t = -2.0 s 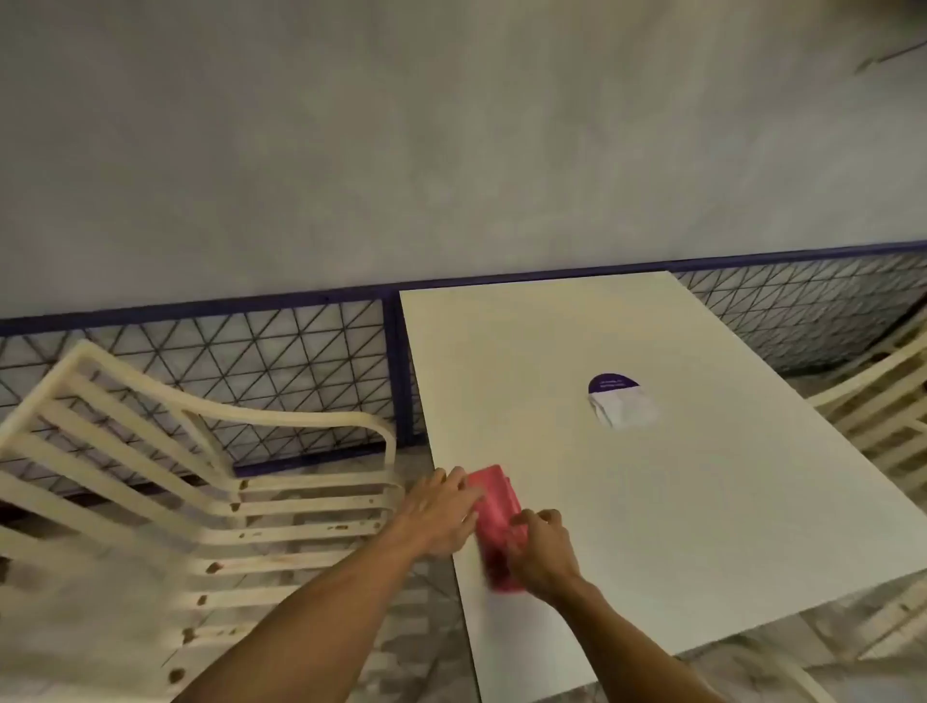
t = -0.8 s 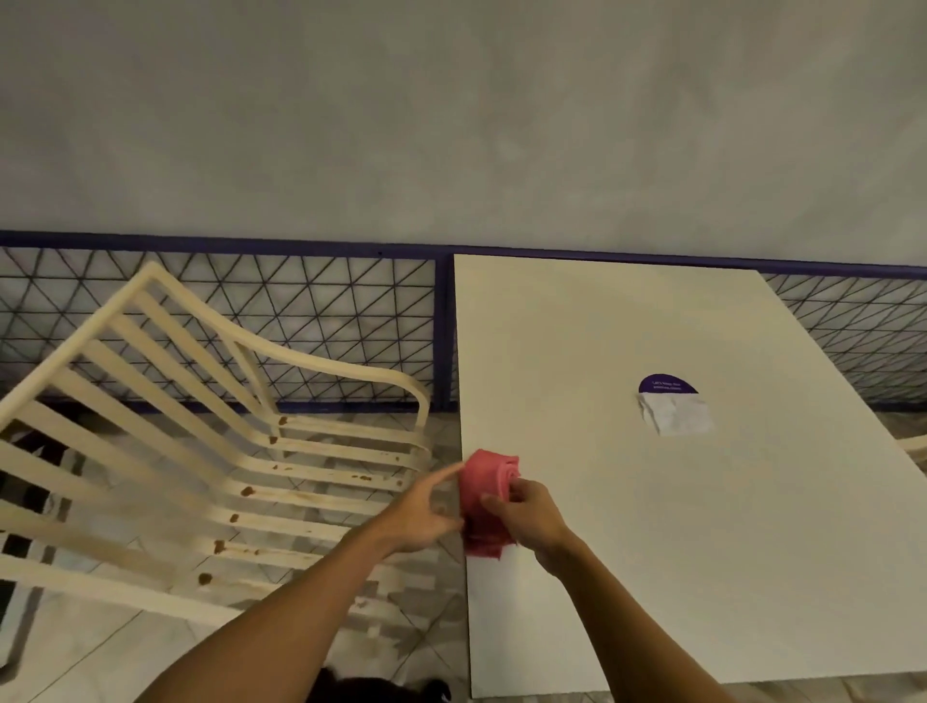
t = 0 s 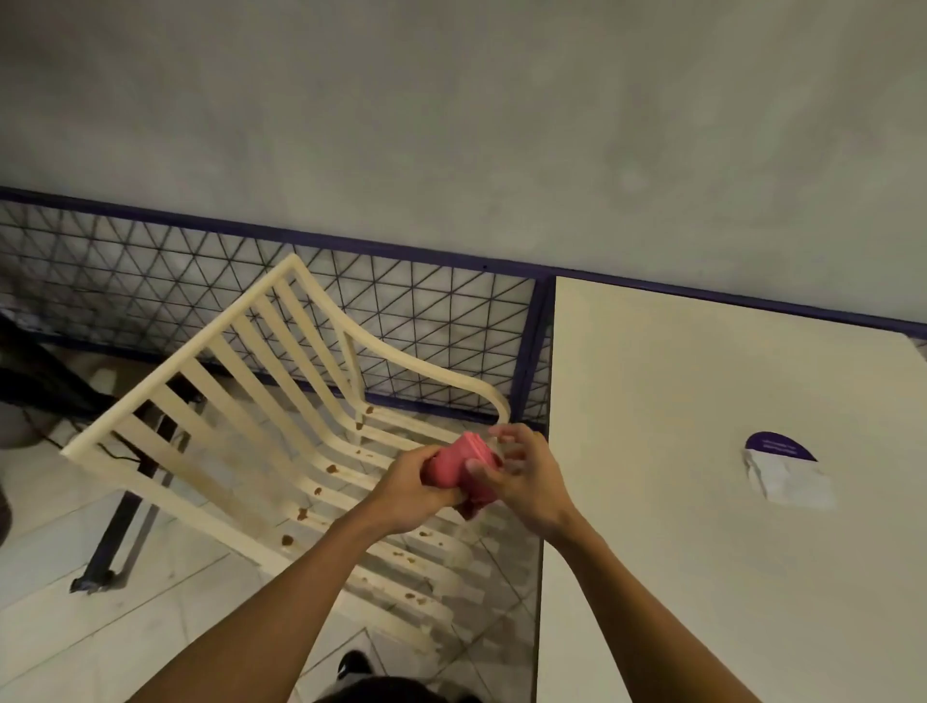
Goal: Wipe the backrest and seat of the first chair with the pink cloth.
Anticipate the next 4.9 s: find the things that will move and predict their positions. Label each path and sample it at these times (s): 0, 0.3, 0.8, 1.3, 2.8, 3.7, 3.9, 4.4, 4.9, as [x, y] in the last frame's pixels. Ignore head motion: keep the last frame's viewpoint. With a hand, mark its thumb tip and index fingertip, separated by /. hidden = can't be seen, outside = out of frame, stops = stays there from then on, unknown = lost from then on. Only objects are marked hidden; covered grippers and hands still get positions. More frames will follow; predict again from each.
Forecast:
pink cloth: [463, 471] [448, 474] [422, 430] [413, 394] [479, 441] [470, 440] [476, 441] [465, 440] [476, 442]
left hand: [466, 496]/[463, 460] [444, 500]/[445, 463] [407, 429]/[412, 412] [401, 390]/[407, 378] [440, 364]/[435, 369] stops
right hand: [465, 461]/[486, 431] [428, 482]/[439, 444] [411, 406]/[425, 406] [407, 381]/[419, 381] [474, 440]/[476, 431] [468, 446]/[465, 429] [470, 446]/[470, 429] [461, 441]/[462, 428] [468, 443]/[472, 431]

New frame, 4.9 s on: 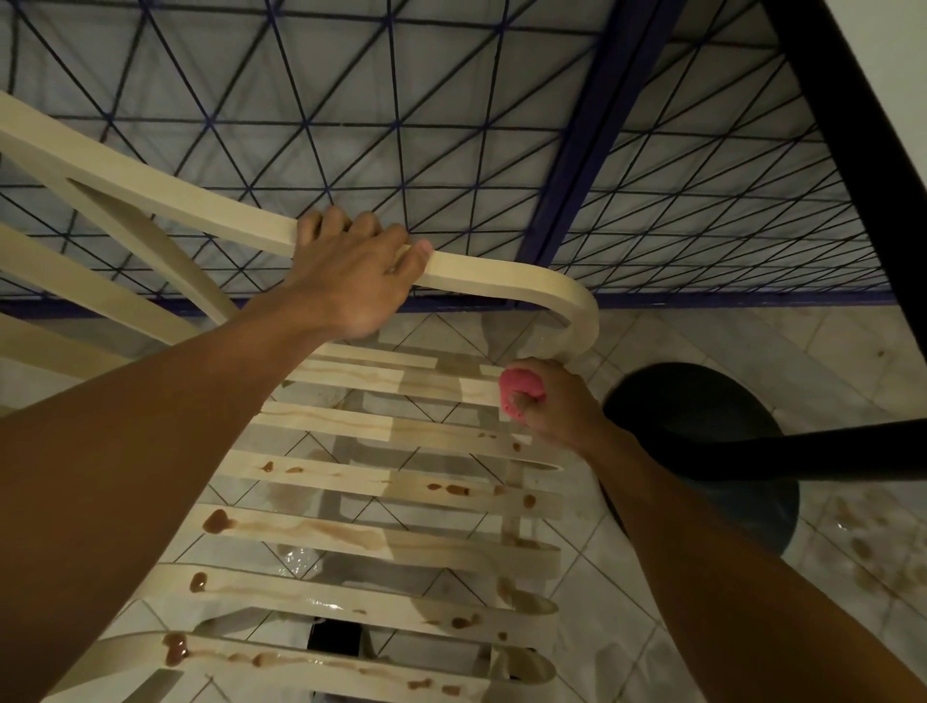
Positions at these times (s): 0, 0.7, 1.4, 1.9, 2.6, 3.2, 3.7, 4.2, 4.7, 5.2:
pink cloth: [520, 390] [471, 384] [506, 387] [448, 376] [480, 386] [441, 377] [479, 377] [423, 374] [484, 386] [431, 376]
left hand: [423, 239]/[406, 246] [423, 238]/[405, 247] [424, 238]/[403, 244] [423, 238]/[405, 244] [318, 216]/[297, 221] [293, 211]/[266, 222] stops
right hand: [505, 398]/[503, 366] [468, 395]/[461, 362] [499, 396]/[500, 365] [447, 388]/[454, 356] [482, 388]/[480, 357] [441, 384]/[443, 360] [478, 384]/[482, 362] [420, 377]/[429, 355] [478, 395]/[478, 361] [427, 379]/[429, 356]

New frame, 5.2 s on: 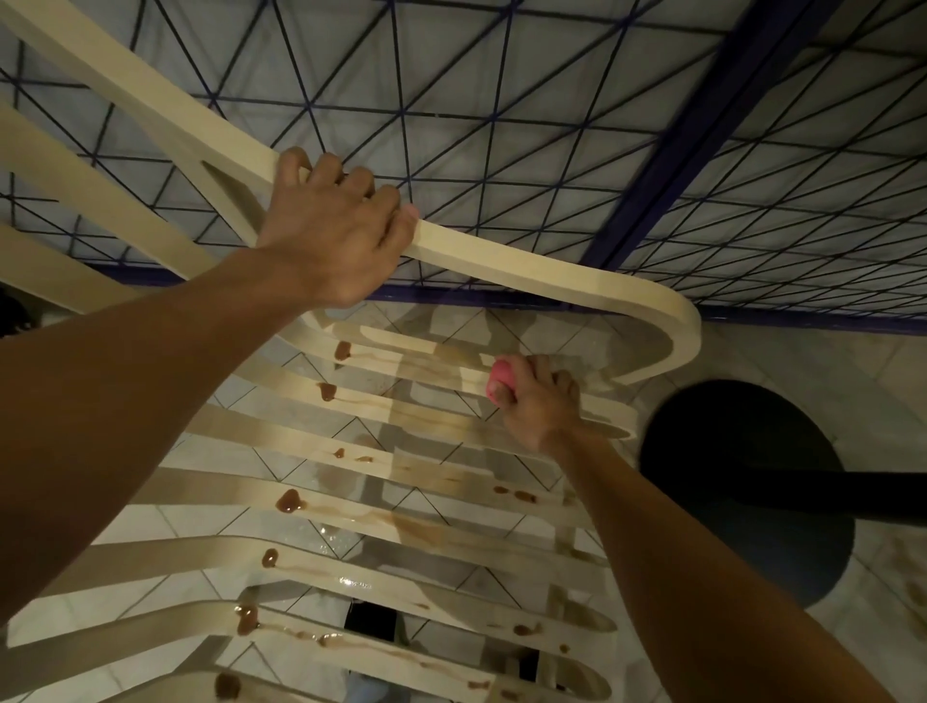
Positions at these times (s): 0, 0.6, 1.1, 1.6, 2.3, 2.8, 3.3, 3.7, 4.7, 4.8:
pink cloth: [503, 378] [500, 382] [453, 365] [488, 372] [447, 359] [546, 386] [571, 392] [516, 380] [439, 359] [448, 362]
left hand: [407, 207]/[365, 213] [409, 208]/[371, 211] [408, 209]/[375, 211] [408, 205]/[373, 208] [410, 205]/[377, 209] [408, 205]/[373, 204] [408, 208]/[382, 209] [297, 155]/[274, 134] [314, 158]/[277, 168] [313, 156]/[280, 165]
right hand: [500, 382]/[501, 358] [495, 393]/[494, 356] [441, 375]/[449, 352] [471, 378]/[479, 353] [415, 367]/[432, 345] [523, 397]/[526, 380] [548, 408]/[557, 377] [497, 390]/[500, 359] [421, 369]/[427, 351] [431, 371]/[441, 351]

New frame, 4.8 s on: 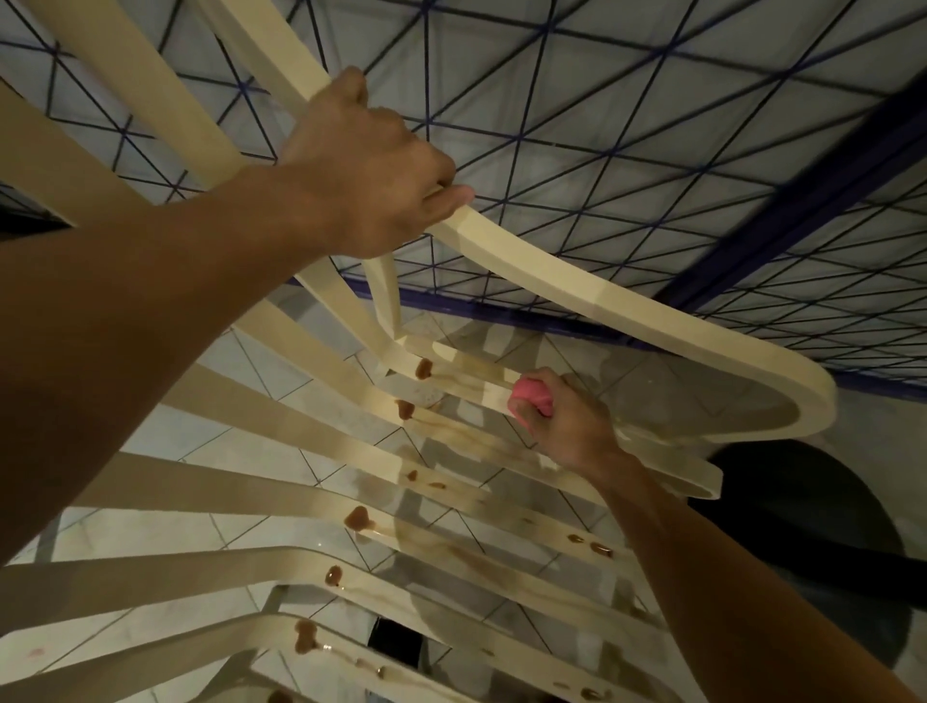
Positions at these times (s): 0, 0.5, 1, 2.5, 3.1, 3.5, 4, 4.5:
pink cloth: [532, 396] [483, 371] [499, 386] [478, 392] [471, 399] [437, 374] [473, 376] [422, 355]
right hand: [514, 403]/[523, 382] [474, 377]/[479, 366] [486, 397]/[495, 371] [472, 416]/[459, 375] [471, 418]/[447, 383] [433, 382]/[421, 362] [454, 378]/[459, 362] [431, 350]/[437, 335]

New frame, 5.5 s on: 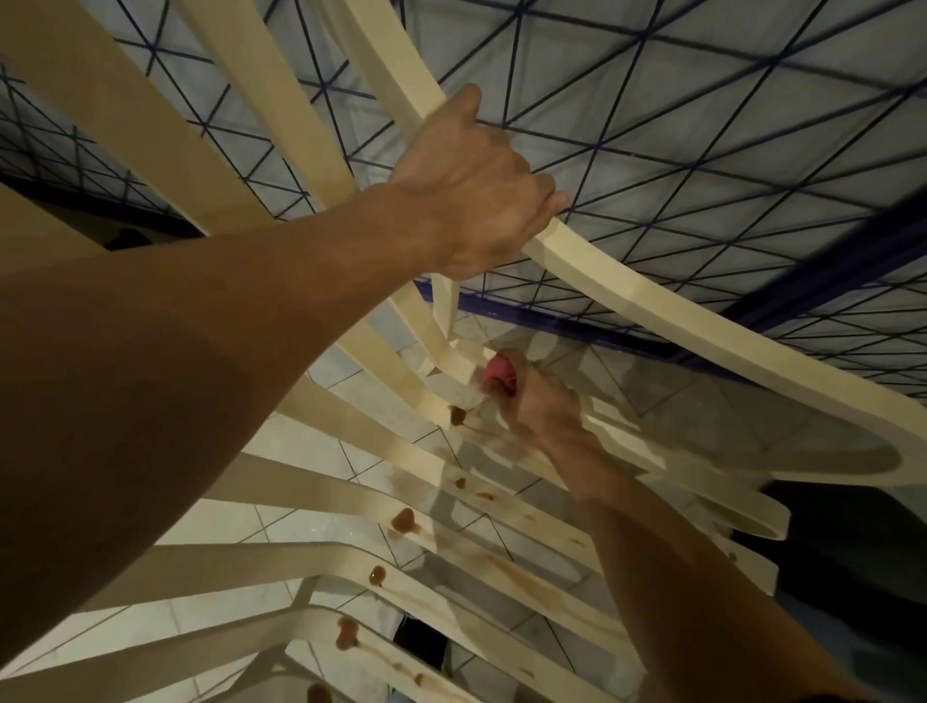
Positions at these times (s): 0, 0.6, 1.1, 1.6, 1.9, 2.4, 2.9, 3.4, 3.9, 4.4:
pink cloth: [500, 374] [645, 437] [741, 477] [789, 574] [765, 564] [733, 540] [713, 532] [750, 543] [706, 522] [738, 560]
left hand: [555, 195]/[510, 203] [545, 195]/[491, 201] [728, 329]/[683, 310] [766, 350]/[734, 315] [767, 350]/[733, 316] [770, 350]/[730, 319] [771, 348]/[732, 317] [763, 345]/[725, 312] stops
right hand: [485, 383]/[497, 362] [630, 445]/[640, 422] [722, 487]/[733, 443] [760, 582]/[770, 543] [748, 567]/[747, 533] [732, 554]/[724, 514] [708, 540]/[708, 503] [726, 545]/[737, 516] [685, 528]/[688, 501] [722, 561]/[713, 534]

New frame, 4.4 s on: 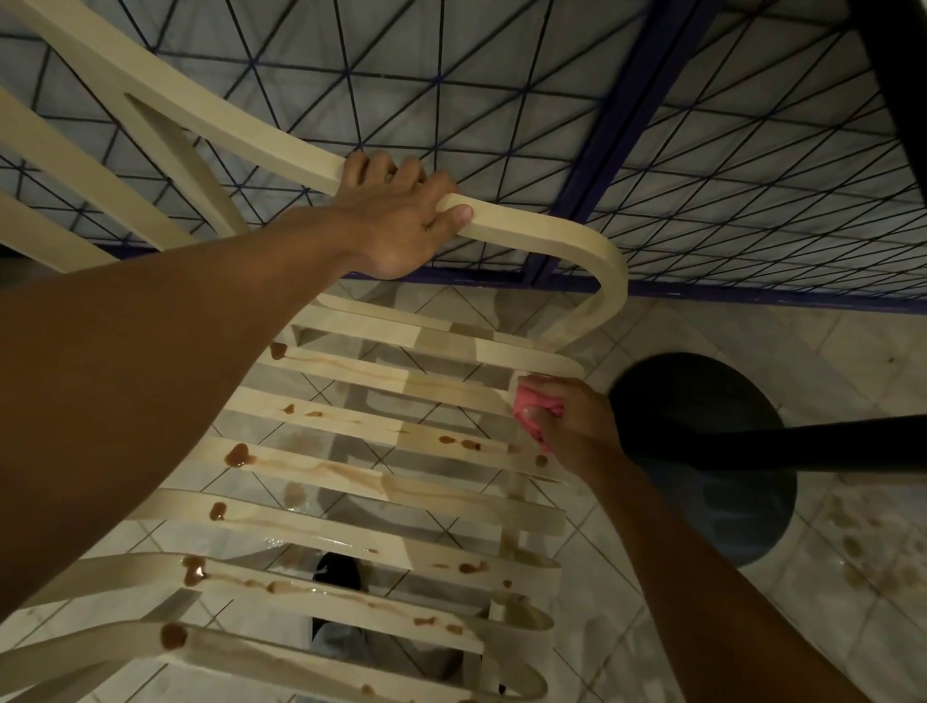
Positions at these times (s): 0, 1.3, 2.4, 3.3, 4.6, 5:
pink cloth: [536, 409] [459, 388] [448, 378] [442, 379] [466, 382] [512, 392]
right hand: [525, 413]/[515, 394] [457, 398]/[438, 392] [439, 384]/[443, 374] [435, 379]/[443, 365] [450, 383]/[466, 370] [499, 394]/[513, 374]

